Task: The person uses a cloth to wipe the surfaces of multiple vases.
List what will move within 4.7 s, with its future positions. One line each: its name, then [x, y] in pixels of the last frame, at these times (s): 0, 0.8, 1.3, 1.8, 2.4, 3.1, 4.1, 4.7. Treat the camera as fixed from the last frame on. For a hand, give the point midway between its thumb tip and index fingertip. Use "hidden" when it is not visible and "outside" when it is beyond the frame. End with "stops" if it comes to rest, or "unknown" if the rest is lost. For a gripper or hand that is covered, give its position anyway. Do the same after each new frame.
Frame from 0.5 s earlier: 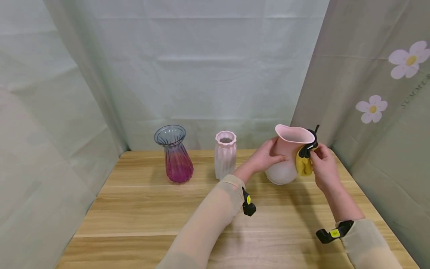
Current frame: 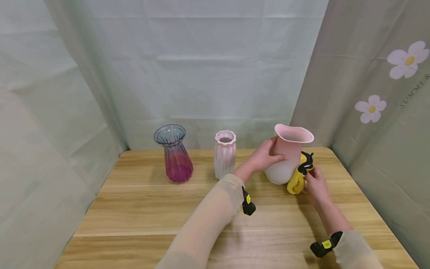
yellow and black cloth: [300, 174] [304, 160] [305, 156] [299, 176] [312, 172] [317, 173] [311, 147] [304, 150]
right hand: [298, 166] [303, 152] [302, 149] [297, 169] [313, 168] [320, 169] [310, 144] [298, 143]

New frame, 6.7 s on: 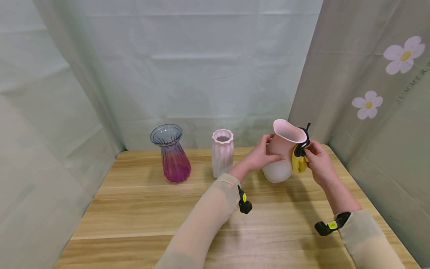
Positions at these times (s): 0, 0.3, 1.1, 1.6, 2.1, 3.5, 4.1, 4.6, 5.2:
yellow and black cloth: [300, 154] [297, 166] [300, 160] [301, 147] [300, 156] [314, 164] [317, 163] [312, 155] [304, 144]
right hand: [296, 146] [292, 159] [296, 151] [296, 139] [294, 146] [317, 160] [319, 159] unknown

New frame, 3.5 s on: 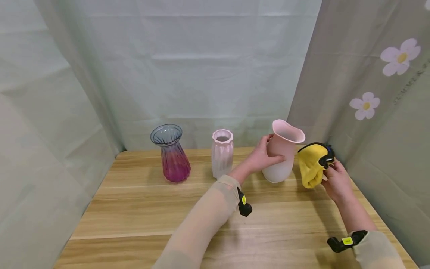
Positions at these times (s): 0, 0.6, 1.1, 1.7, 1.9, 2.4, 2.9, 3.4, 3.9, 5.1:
yellow and black cloth: [313, 164] [316, 163] [310, 155] [303, 144] [302, 146] [296, 167] [296, 168] [302, 147] [300, 152] [302, 146]

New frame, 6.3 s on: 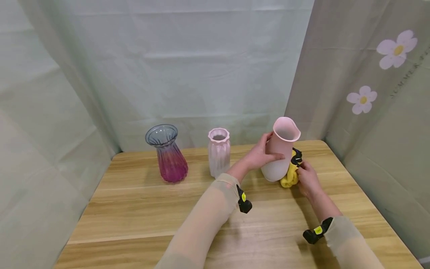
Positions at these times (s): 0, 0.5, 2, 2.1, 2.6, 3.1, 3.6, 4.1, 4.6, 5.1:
yellow and black cloth: [292, 170] [301, 163] [307, 160] [306, 157] [298, 144] [296, 146] [295, 155] [291, 167] [295, 153] [296, 147]
right hand: [288, 164] [302, 158] [308, 154] [307, 152] [296, 138] [290, 138] [291, 148] [290, 160] [293, 146] [292, 139]

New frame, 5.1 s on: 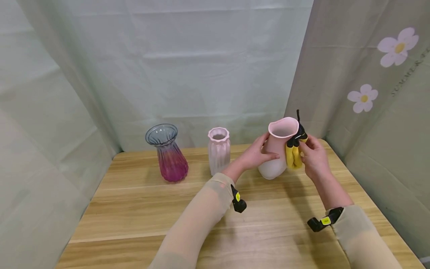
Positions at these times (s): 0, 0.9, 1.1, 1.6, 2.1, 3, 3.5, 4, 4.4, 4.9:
yellow and black cloth: [296, 146] [290, 166] [292, 163] [297, 145] [296, 145] [291, 166] [304, 159] [314, 160] [312, 160] [309, 155]
right hand: [292, 138] [289, 160] [291, 157] [294, 138] [291, 138] [288, 160] [304, 154] [315, 153] [312, 155] [310, 149]

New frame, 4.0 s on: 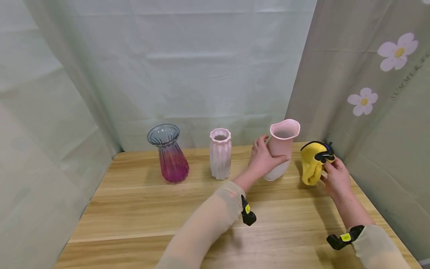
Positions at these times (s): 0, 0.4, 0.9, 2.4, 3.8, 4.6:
yellow and black cloth: [314, 161] [312, 162] [309, 156] [294, 167] [298, 151] [292, 168]
right hand: [316, 155] [313, 156] [310, 151] [290, 161] [293, 142] [291, 160]

